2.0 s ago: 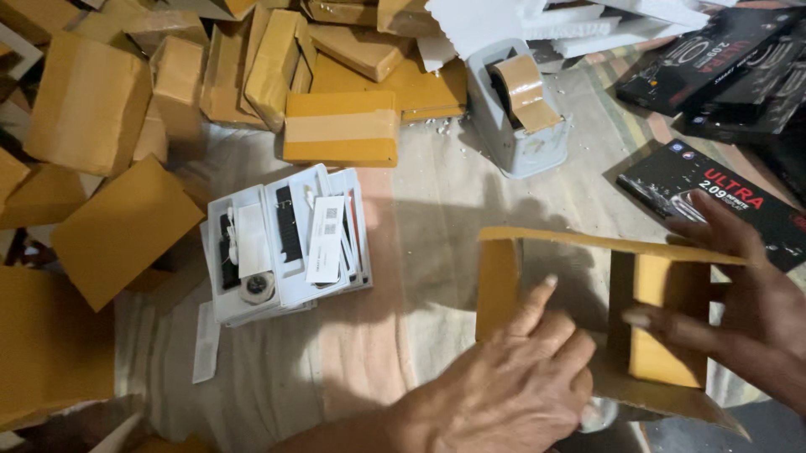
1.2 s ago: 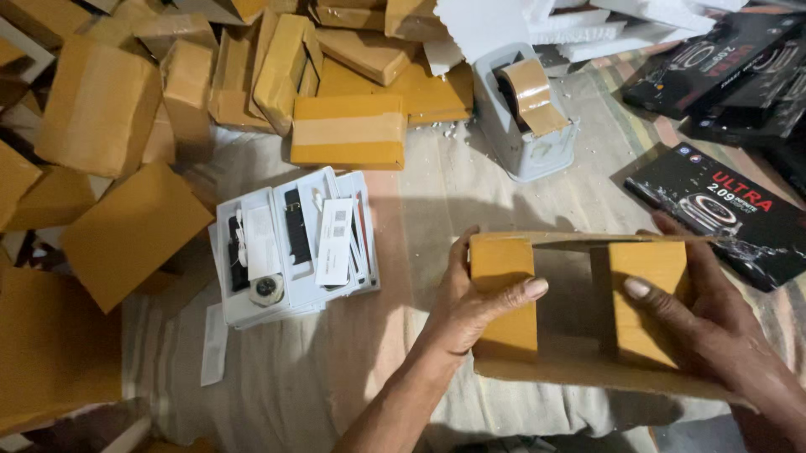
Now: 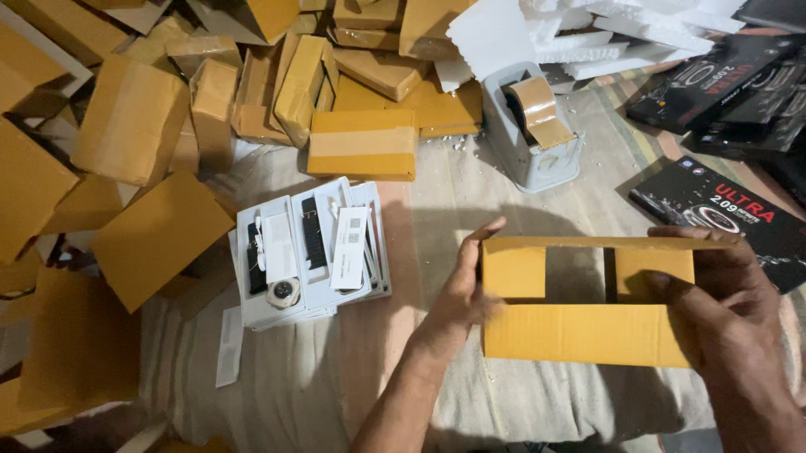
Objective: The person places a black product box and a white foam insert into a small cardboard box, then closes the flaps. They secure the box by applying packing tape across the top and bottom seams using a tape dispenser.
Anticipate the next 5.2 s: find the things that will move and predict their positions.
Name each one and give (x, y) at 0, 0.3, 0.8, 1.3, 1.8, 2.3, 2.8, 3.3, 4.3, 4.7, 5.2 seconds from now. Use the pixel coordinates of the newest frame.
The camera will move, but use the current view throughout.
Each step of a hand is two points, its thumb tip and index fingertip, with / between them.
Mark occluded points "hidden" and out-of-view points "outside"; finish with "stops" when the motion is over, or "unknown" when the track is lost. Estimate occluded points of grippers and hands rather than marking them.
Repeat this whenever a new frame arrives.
small yellow-brown cardboard box: (587, 302) (584, 304) (581, 309) (586, 265) (559, 281) (565, 271) (522, 263) (517, 261) (532, 260) (526, 261) (506, 270)
black ULTRA product box: (724, 216) (724, 216) (724, 216) (724, 216) (724, 216) (724, 216) (724, 216) (716, 215) (520, 262) (539, 265) (502, 266)
left hand: (501, 288)/(500, 230) (527, 287)/(507, 229) (526, 290)/(502, 229) (540, 317)/(480, 213) (474, 318)/(449, 259) (517, 289)/(479, 231) (437, 255)/(429, 230) (443, 246)/(431, 231) (451, 245)/(438, 230) (524, 276)/(581, 233) (544, 263)/(561, 239)
right hand: (663, 284)/(674, 244) (668, 279)/(674, 243) (656, 288)/(638, 253) (641, 297)/(651, 192) (669, 300)/(641, 287) (591, 284)/(629, 237) (616, 237)/(612, 224) (691, 259)/(746, 203) (588, 230)/(601, 183) (610, 254)/(596, 213) (597, 254)/(580, 219)

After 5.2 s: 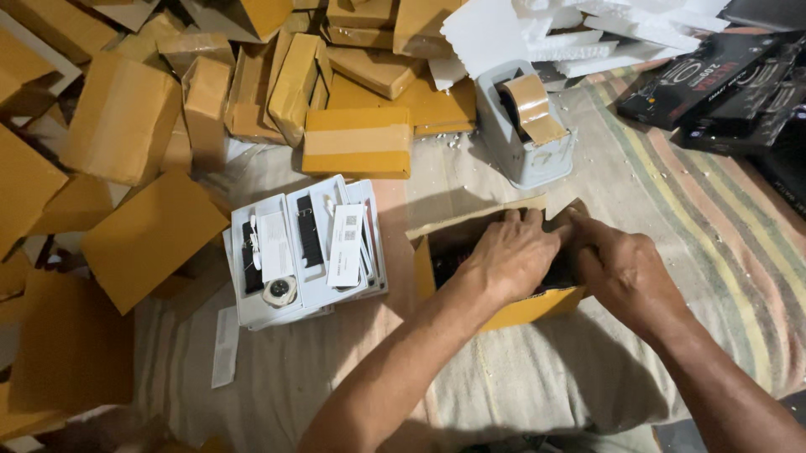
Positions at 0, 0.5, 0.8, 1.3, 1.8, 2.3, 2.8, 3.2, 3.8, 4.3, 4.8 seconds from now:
small yellow-brown cardboard box: (501, 267) (498, 272) (513, 258) (541, 263) (524, 264) (523, 262) (531, 261) (533, 261) (536, 268) (540, 269) (545, 274)
black ULTRA product box: (497, 262) (482, 272) (507, 259) (536, 268) (528, 268) (526, 271) (510, 266) stops
left hand: (538, 259)/(555, 235) (528, 273)/(527, 271) (528, 259)/(528, 261) (545, 274)/(550, 277) (489, 300)/(475, 284) (501, 281)/(544, 273) (475, 276)/(451, 251) (499, 284)/(452, 245) (504, 292)/(480, 250) (509, 320)/(479, 272) (510, 254)/(482, 228)
right hand: (590, 249)/(573, 215) (579, 255)/(567, 219) (595, 238)/(590, 212) (637, 258)/(645, 217) (582, 315)/(592, 278) (605, 319)/(610, 296) (585, 301)/(587, 263) (585, 280)/(620, 224) (586, 271)/(627, 214) (465, 268)/(474, 222) (571, 234)/(585, 199)

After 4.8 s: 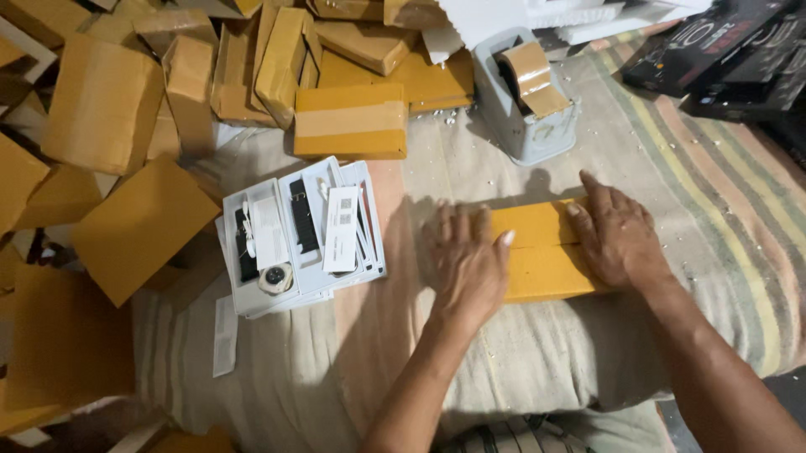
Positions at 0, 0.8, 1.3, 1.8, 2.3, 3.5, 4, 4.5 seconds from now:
small yellow-brown cardboard box: (548, 252) (534, 254) (526, 255) (531, 256) (536, 252) (558, 269) (542, 280) (537, 273)
black ULTRA product box: (513, 244) (513, 244) (513, 244) (513, 244) (513, 244) (513, 244) (534, 258) (530, 259)
left hand: (512, 233)/(483, 207) (488, 203)/(473, 216) (473, 208)/(466, 222) (467, 209)/(463, 225) (523, 302)/(471, 248) (459, 322)/(450, 301) (520, 298)/(551, 222) (517, 265)/(536, 223)
right hand: (575, 211)/(588, 174) (541, 211)/(556, 204) (511, 229)/(526, 218) (497, 238)/(513, 204) (653, 261)/(639, 237) (684, 277)/(683, 224) (658, 320)/(672, 262) (652, 318)/(667, 263)

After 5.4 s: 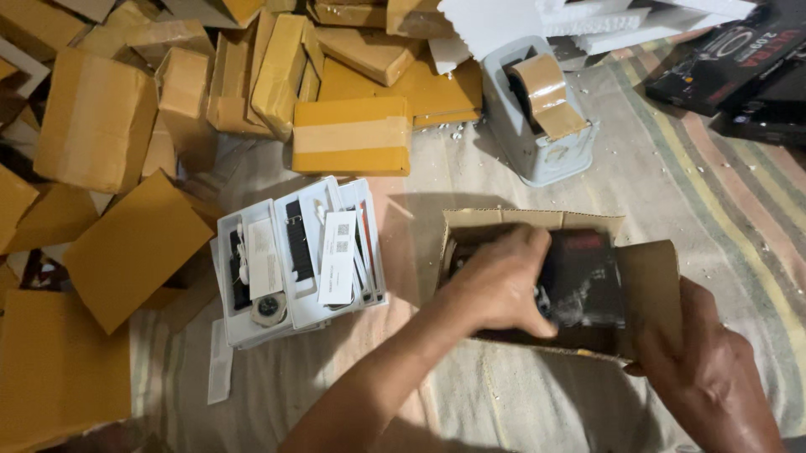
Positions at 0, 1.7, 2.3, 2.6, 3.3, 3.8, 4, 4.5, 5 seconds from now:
small yellow-brown cardboard box: (552, 287) hidden hidden (558, 259) (606, 293) (578, 283) (573, 282) (558, 278) (559, 290)
black ULTRA product box: (548, 279) (450, 228) stops
white foam insert: hidden outside outside outside (542, 256) (576, 273) (563, 274) (558, 285) (562, 296)
left hand: (545, 329)/(541, 232) (460, 186)/(438, 136) outside outside (492, 297)/(487, 291) (540, 285)/(534, 299) (512, 277)/(485, 309) (498, 269)/(497, 270) (562, 291)/(602, 268)

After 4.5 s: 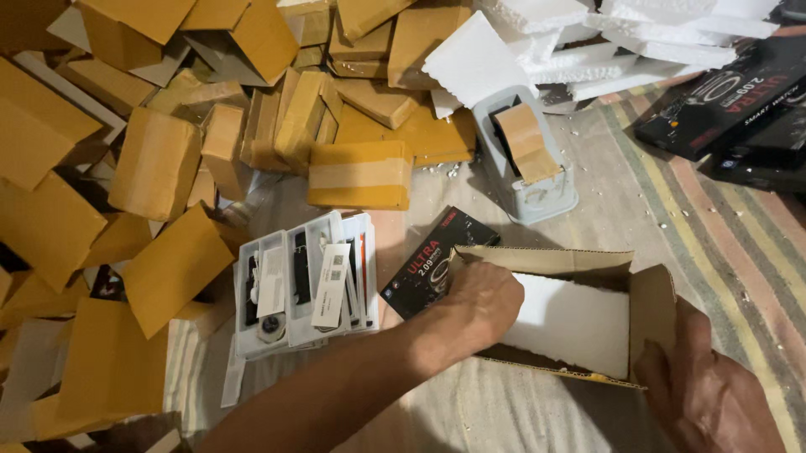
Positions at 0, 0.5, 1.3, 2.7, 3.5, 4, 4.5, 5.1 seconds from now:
small yellow-brown cardboard box: (554, 315) (552, 327) (597, 313) (622, 325) (574, 325) (541, 331) stops
black ULTRA product box: (435, 262) (435, 262) (435, 262) (415, 227) (569, 333) (542, 344) (542, 339) (491, 342)
white foam insert: (560, 321) (561, 333) (592, 326) (602, 334) hidden hidden hidden hidden
left hand: (498, 301)/(498, 302) (555, 328)/(598, 307) (516, 324)/(520, 328) (455, 254)/(398, 193) (538, 383)/(610, 273) (523, 329)/(574, 304) (545, 333)/(572, 295) (416, 421)/(386, 359)
right hand: (656, 355)/(687, 290) (661, 362)/(684, 308) (708, 336)/(727, 291) (749, 355)/(764, 305) (674, 367)/(691, 309) (642, 363)/(657, 310) (644, 349)/(664, 300) (655, 362)/(666, 327)

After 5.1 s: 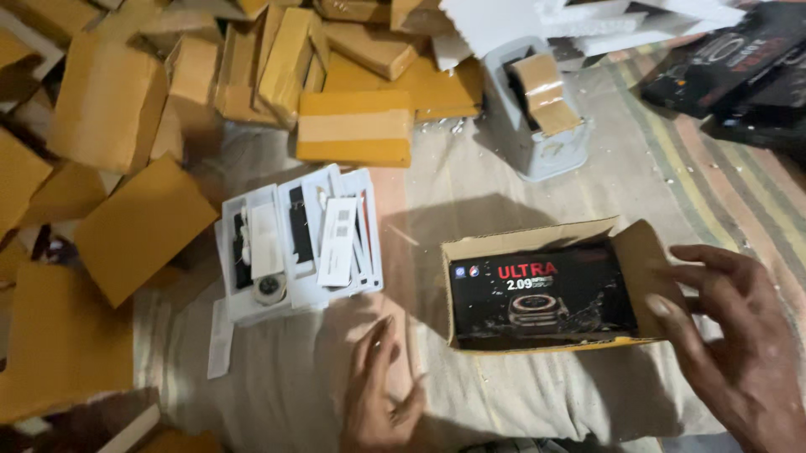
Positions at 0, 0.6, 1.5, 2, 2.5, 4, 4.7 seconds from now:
small yellow-brown cardboard box: (548, 286) (541, 287) (554, 295) (566, 309) (549, 304) (575, 267) (605, 289)
grey tape dispenser with brown tape: (535, 108) (535, 108) (535, 108) (535, 108) (535, 108) (537, 125) (545, 130)
left hand: (419, 380)/(388, 321) (485, 317)/(472, 299) (482, 304)/(425, 270) (554, 257)/(479, 226) (529, 258)/(521, 235) (565, 206)/(555, 204) (583, 232)/(574, 220)
right hand: (658, 309)/(667, 277) (612, 309)/(651, 259) (552, 276)/(573, 225) (584, 303)/(615, 269) (585, 233)/(615, 204) (551, 141)/(565, 147) (604, 188)/(630, 170)

